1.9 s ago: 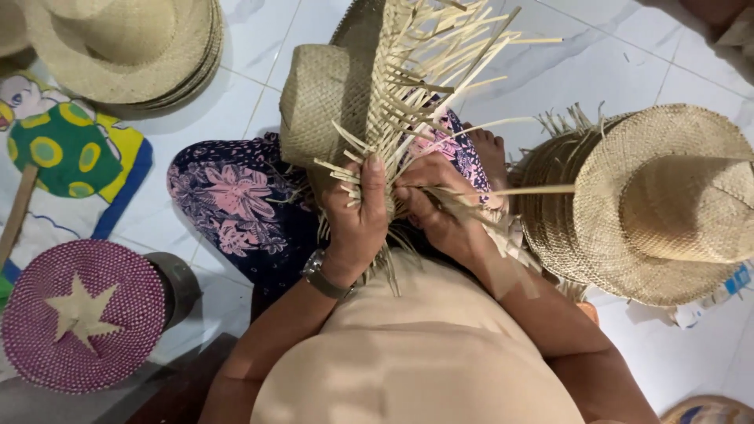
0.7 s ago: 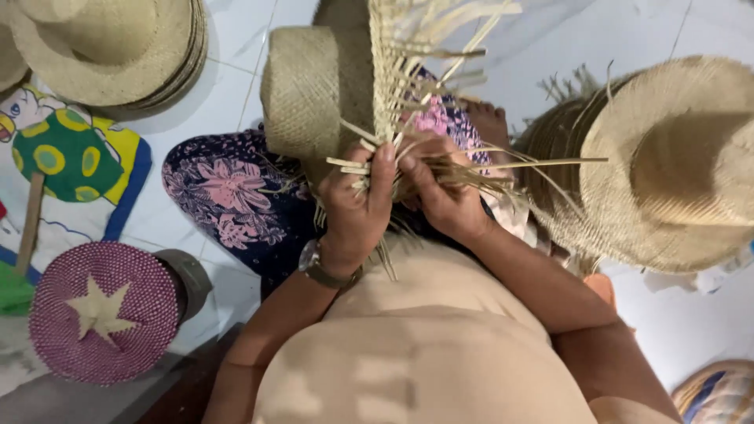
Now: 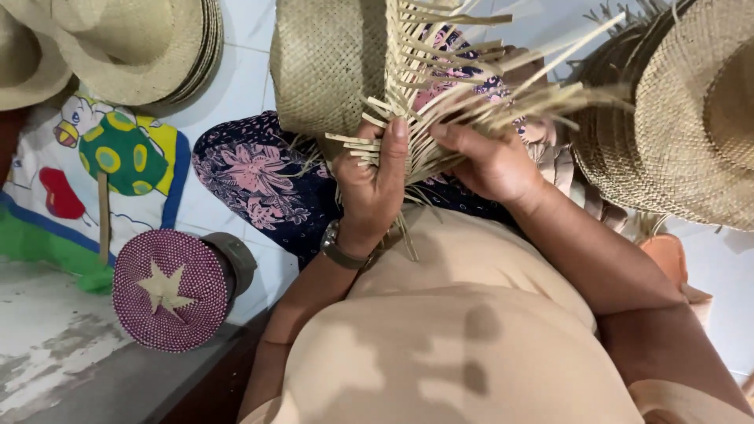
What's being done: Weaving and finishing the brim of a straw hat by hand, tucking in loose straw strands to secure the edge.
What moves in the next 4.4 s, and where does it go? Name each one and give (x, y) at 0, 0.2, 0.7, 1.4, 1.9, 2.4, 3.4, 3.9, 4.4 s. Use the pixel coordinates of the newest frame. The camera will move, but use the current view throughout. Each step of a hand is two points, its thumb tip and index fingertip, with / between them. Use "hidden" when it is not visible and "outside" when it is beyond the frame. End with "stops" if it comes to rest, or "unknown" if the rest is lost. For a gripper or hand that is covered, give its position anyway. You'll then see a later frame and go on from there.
unfinished straw hat with loose brim strands: (363, 73) (364, 73) (341, 69) (322, 111) (283, 130) (354, 91) (341, 83) (331, 87) (338, 86)
left hand: (399, 126)/(409, 147) (413, 121)/(425, 138) (401, 90)/(394, 92) (407, 150)/(416, 163) (410, 155)/(420, 139) (470, 191)/(443, 190) (428, 133)/(435, 163) (429, 153)/(428, 156) (439, 138)/(440, 147)
right hand: (438, 135)/(433, 105) (434, 129)/(440, 122) (392, 113)/(379, 125) (443, 148)/(446, 145) (435, 132)/(434, 129) (466, 159)/(463, 154) (443, 163)/(449, 145) (447, 148)/(453, 139) (468, 127)/(460, 127)

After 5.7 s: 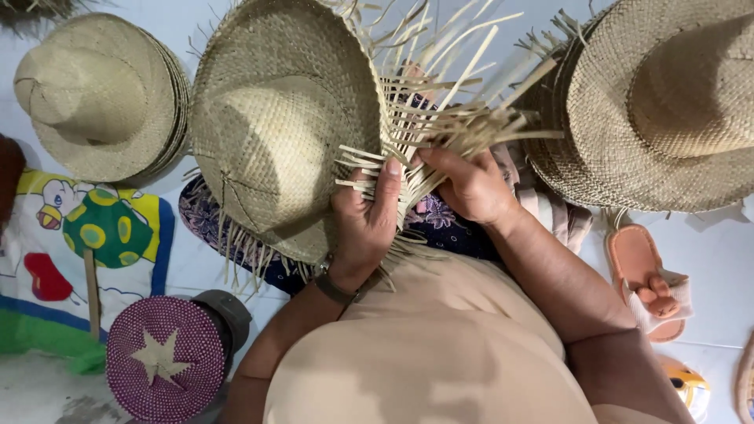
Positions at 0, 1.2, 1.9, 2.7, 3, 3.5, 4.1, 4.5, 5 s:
left hand: (391, 167)/(403, 187) (402, 158)/(401, 158) (385, 155)/(397, 171) (395, 152)/(405, 177) (387, 155)/(399, 176) (386, 155)/(403, 179) (410, 162)/(395, 159) (377, 129)/(390, 155) (383, 131)/(391, 184)
right hand: (425, 161)/(422, 151) (415, 153)/(413, 143) (421, 167)/(422, 149) (419, 131)/(411, 136) (425, 142)/(426, 143) (418, 141)/(418, 136) (416, 148)/(407, 143) (418, 160)/(415, 155) (420, 150)/(420, 141)

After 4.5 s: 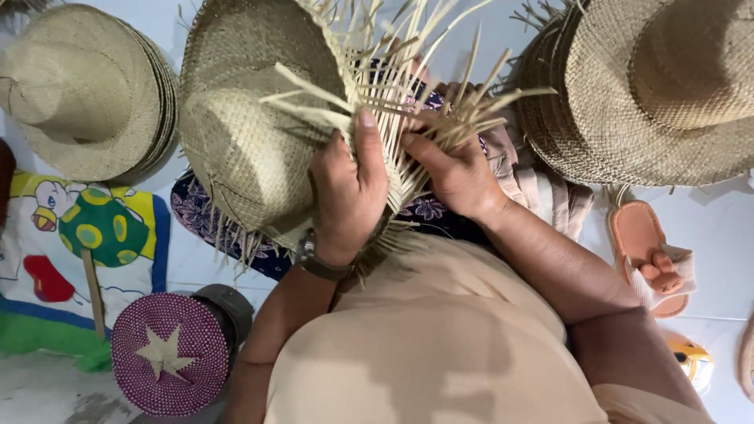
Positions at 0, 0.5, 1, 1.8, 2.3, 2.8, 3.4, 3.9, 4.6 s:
left hand: (360, 116)/(377, 142) (366, 117)/(378, 173) (376, 122)/(377, 148) (380, 122)/(379, 154) (378, 119)/(379, 154) (380, 120)/(383, 144) (386, 117)/(384, 176) (364, 124)/(384, 174) (381, 124)/(392, 148)
right hand: (407, 147)/(404, 141) (409, 136)/(408, 126) (407, 109)/(406, 110) (406, 121)/(403, 114) (404, 105)/(406, 113) (411, 145)/(412, 132) (400, 108)/(403, 109) (414, 130)/(416, 124) (401, 104)/(406, 101)

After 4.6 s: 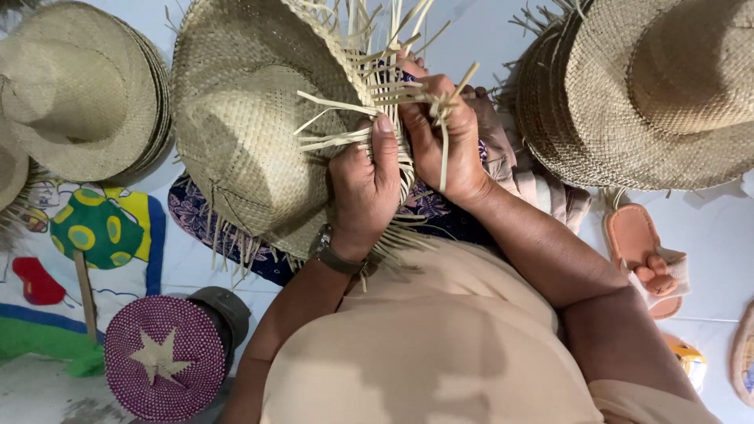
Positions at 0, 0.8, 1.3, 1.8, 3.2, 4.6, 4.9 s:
unfinished straw hat with loose brim strands: (273, 122) (272, 119) (271, 118) (269, 126) (307, 120) (297, 116) (296, 113)
left hand: (386, 125)/(396, 148) (375, 122)/(388, 139) (374, 127)/(390, 148) (381, 140)/(392, 140) (392, 152)/(399, 160) (393, 142)/(402, 151) (397, 144)/(408, 156)
right hand: (405, 105)/(410, 103) (396, 122)/(409, 120) (399, 120)/(402, 113) (402, 115)/(410, 101) (415, 173)/(412, 162) (417, 144)/(417, 138) (421, 129)/(418, 126)

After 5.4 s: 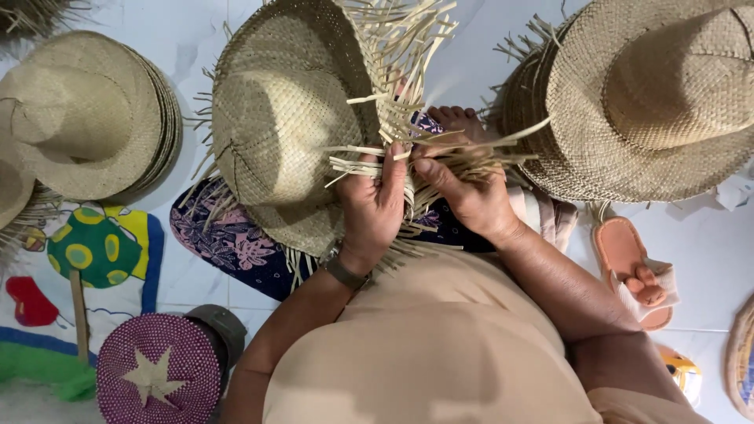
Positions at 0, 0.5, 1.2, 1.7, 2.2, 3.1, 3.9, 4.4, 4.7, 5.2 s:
unfinished straw hat with loose brim strands: (304, 125) (306, 130) (299, 128) (300, 129) (314, 123) (272, 158) (277, 142) (273, 142) (269, 145) (267, 146)
left hand: (397, 150)/(407, 173) (403, 151)/(411, 185) (389, 158)/(410, 178) (401, 151)/(412, 186) (411, 119)/(398, 141) (359, 165)/(383, 190) (359, 167)/(368, 167) (363, 169)/(360, 156) (357, 165)/(359, 160) (391, 169)/(375, 155)
right hand: (420, 165)/(419, 158) (414, 145)/(412, 137) (410, 164)/(413, 153) (420, 128)/(417, 129) (416, 152)/(412, 141) (401, 165)/(385, 141) (665, 143)/(619, 131) (405, 149)/(390, 145) (407, 169)/(396, 162) (397, 177)/(394, 171)

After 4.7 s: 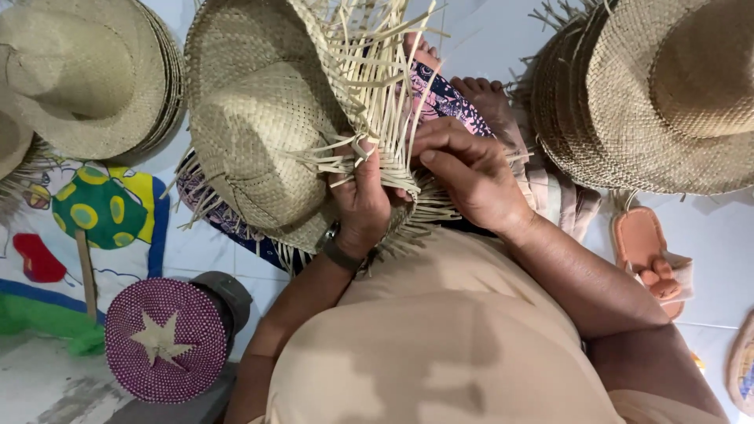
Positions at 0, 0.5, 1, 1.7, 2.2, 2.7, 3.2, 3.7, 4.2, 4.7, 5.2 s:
left hand: (371, 149)/(373, 144) (409, 156)/(393, 140) (384, 147)/(402, 173) (380, 151)/(393, 171) (381, 151)/(394, 163) (398, 140)/(406, 147) (391, 135)/(410, 156) (400, 138)/(398, 137) (394, 135)/(408, 145) (403, 133)/(417, 131) (431, 131)/(407, 141)
right hand: (426, 157)/(414, 149) (415, 164)/(411, 158) (418, 140)/(414, 139) (426, 134)/(419, 132) (424, 158)/(415, 154) (413, 180)/(409, 172) (413, 161)/(408, 147) (432, 119)/(431, 114) (412, 161)/(416, 149) (417, 131)/(417, 124) (432, 125)/(432, 122)

